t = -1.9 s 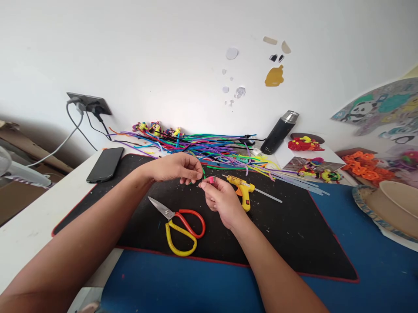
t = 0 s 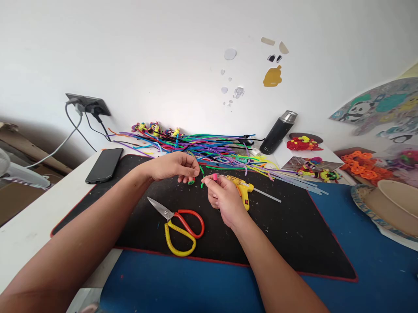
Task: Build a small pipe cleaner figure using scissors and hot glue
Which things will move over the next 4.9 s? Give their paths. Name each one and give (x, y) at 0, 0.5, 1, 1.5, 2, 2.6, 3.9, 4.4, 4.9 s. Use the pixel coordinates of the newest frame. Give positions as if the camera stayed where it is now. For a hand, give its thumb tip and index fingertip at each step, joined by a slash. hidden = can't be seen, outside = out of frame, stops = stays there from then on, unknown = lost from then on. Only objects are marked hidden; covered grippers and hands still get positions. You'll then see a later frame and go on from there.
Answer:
pink lighter: (214, 177) (214, 177) (214, 177) (207, 184) (207, 185) (209, 185) (227, 179) (218, 179) (206, 187)
black pipe cleaner: hidden hidden hidden hidden hidden hidden hidden (147, 181) (157, 173)
left hand: (201, 177)/(196, 178) (197, 182)/(193, 182) (194, 172)/(190, 174) (219, 167)/(217, 169) (220, 171)/(217, 172) (236, 168)/(232, 169) (243, 149)/(238, 152) (169, 161)/(166, 163) (163, 176)/(160, 175)
right hand: (203, 178)/(204, 182) (204, 178)/(205, 182) (204, 178)/(205, 181) (194, 186)/(194, 191) (192, 189)/(195, 196) (193, 188)/(197, 196) (207, 179)/(210, 188) (205, 178)/(204, 187) (197, 186)/(197, 195)

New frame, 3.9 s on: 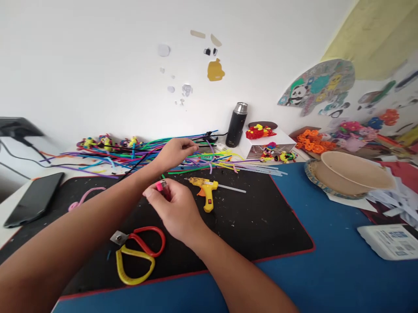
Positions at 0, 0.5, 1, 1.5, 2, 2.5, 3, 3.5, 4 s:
scissors with red and yellow handles: (131, 247) (131, 247) (131, 247) (131, 247) (129, 245) (130, 238) (132, 207) (127, 230) (128, 227)
pink lighter: (162, 188) (159, 189) (154, 199) (158, 209) (162, 213) stops
black pipe cleaner: hidden (83, 209) (108, 194) (99, 195) (74, 216) (55, 210) (88, 220) (91, 227) (73, 203)
left hand: (198, 148)/(196, 152) (110, 178)/(112, 181) (116, 195)/(113, 194) (112, 188)/(110, 193) (100, 179)/(100, 184) (72, 172)/(70, 182) (107, 185)/(115, 193) (119, 197)/(120, 208) (100, 185)/(106, 199)
right hand: (145, 191)/(154, 201) (146, 191)/(151, 200) (144, 201)/(149, 209) (153, 213)/(157, 211) (123, 263)/(135, 241) (131, 248)/(128, 240) (117, 213)/(136, 210) (102, 230)/(112, 231) (114, 220)/(109, 228)

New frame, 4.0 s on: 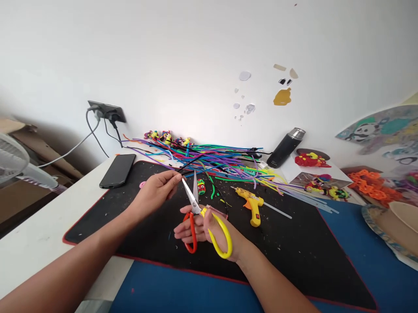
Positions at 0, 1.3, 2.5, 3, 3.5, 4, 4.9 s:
scissors with red and yellow handles: (201, 217) (203, 220) (201, 222) (195, 224) (201, 219) (206, 215) (222, 202)
black pipe cleaner: (163, 183) (174, 197) (164, 198) (157, 203) (141, 188) (161, 185) (189, 200)
left hand: (185, 175)/(180, 187) (188, 192)/(188, 197) (181, 198)/(173, 206) (176, 203)/(164, 214) (164, 184)/(165, 181) (178, 184)/(175, 187) (198, 201)/(203, 201)
right hand: (207, 208)/(183, 212) (189, 215)/(192, 223) (188, 214)/(194, 227) (182, 214)/(184, 230) (194, 205)/(187, 222) (194, 207)/(194, 217) (211, 196)/(212, 200)

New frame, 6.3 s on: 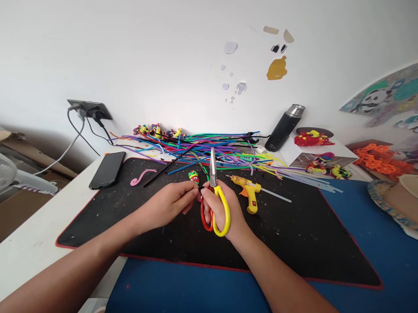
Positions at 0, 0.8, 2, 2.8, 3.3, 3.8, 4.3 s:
left hand: (201, 190)/(188, 206) (204, 188)/(192, 204) (202, 189)/(197, 202) (202, 187)/(197, 201) (202, 188)/(196, 203) (202, 188)/(197, 197) (204, 189)/(194, 201)

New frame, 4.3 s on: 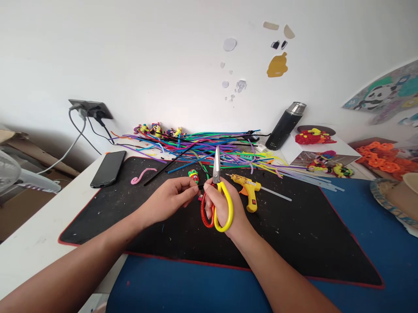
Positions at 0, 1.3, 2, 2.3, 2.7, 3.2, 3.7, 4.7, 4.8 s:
scissors with red and yellow handles: (216, 190) (203, 197) (194, 206) (196, 204) (194, 209) (196, 209) (195, 209) (195, 213) (194, 215)
black pipe cleaner: (199, 188) (178, 176) (172, 169) (174, 171) (146, 190) (136, 191) (140, 189) (139, 189) (138, 192)
left hand: (202, 187)/(193, 199) (181, 177)/(180, 188) (176, 172)/(175, 182) (175, 174)/(173, 184) (177, 181)/(178, 188) (174, 185)/(175, 192) (168, 187)/(174, 192) (169, 191)/(174, 194) (168, 194)/(173, 196)
right hand: (202, 183)/(206, 188) (187, 190)/(190, 194) (193, 196)/(179, 202) (186, 195)/(183, 206) (179, 205)/(182, 212) (177, 207)/(186, 215) (175, 210)/(187, 216) (176, 206)/(192, 217) (175, 207)/(188, 220)

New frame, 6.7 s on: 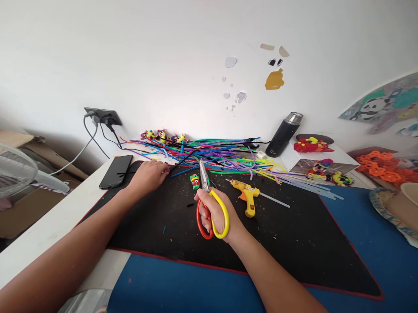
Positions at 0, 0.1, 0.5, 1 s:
black pipe cleaner: (144, 171) (145, 171) (149, 169) (153, 172)
left hand: (167, 172)/(167, 174) (166, 170)/(167, 173) (176, 165)/(173, 167) (191, 173)/(188, 173)
right hand: (197, 187)/(197, 200) (196, 187)/(196, 201) (204, 181)/(193, 196) (203, 181)/(194, 195)

